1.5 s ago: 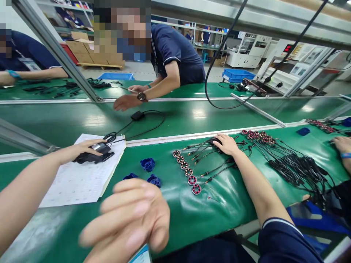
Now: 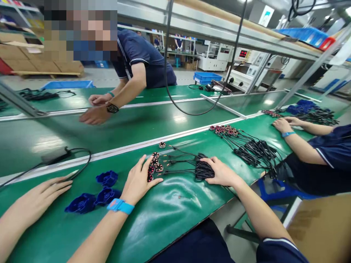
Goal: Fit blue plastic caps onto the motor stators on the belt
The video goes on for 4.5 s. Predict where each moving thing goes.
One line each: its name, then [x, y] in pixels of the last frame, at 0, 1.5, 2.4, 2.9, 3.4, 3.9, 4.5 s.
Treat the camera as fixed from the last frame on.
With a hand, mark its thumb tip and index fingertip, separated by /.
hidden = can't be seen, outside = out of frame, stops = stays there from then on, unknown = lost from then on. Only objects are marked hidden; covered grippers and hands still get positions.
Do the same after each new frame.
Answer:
bunch of motor stators with black cables: [185, 166] [228, 150] stops
copper-wound motor stator with black cable: hidden hidden [169, 169] [144, 178] [140, 200] [142, 201] [143, 200]
blue plastic cap: [108, 197] [108, 197] [138, 204] [139, 200] [137, 204] stops
left hand: [160, 177]/[151, 157] [118, 193]/[107, 183] [144, 206]/[147, 192] [145, 211]/[139, 182] [145, 211]/[140, 183] stops
right hand: [208, 180]/[201, 161] [202, 140]/[202, 138] [170, 175]/[169, 161] [146, 188]/[143, 174] [141, 205]/[138, 195] [143, 206]/[139, 197] [144, 206]/[140, 198]

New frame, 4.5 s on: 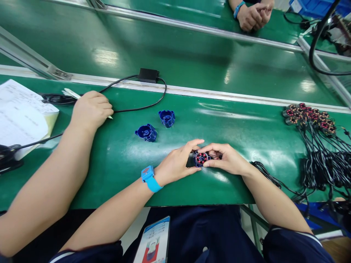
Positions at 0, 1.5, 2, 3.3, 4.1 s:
copper-wound motor stator with black cable: [202, 158] [196, 151] [196, 157] [191, 152] [189, 152]
blue plastic cap: [197, 159] [195, 152] [195, 158] [191, 153] [189, 152]
left hand: [199, 169]/[203, 142] [200, 161]/[194, 156] [201, 163]/[200, 153] [197, 154]/[191, 150] [194, 153]/[187, 148]
right hand: [204, 165]/[198, 154] [215, 150]/[210, 144] [212, 147]/[209, 144] [201, 164]/[191, 159] [204, 156]/[193, 152]

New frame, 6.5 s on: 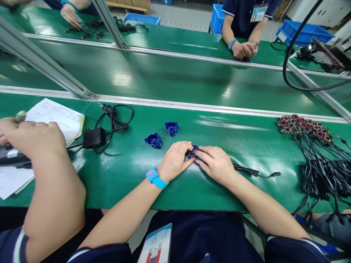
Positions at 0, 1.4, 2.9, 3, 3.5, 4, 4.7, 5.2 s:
left hand: [194, 157]/[192, 151] [197, 163]/[192, 149] stops
right hand: [198, 160]/[196, 153] [203, 154]/[205, 149] [204, 157]/[201, 156] [204, 157]/[200, 156] [204, 157]/[202, 159] [204, 158]/[201, 156] stops

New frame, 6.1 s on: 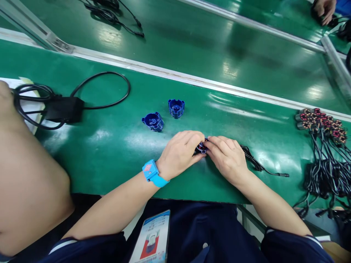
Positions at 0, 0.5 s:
right hand: [211, 149]/[204, 143] [209, 151]/[214, 143]

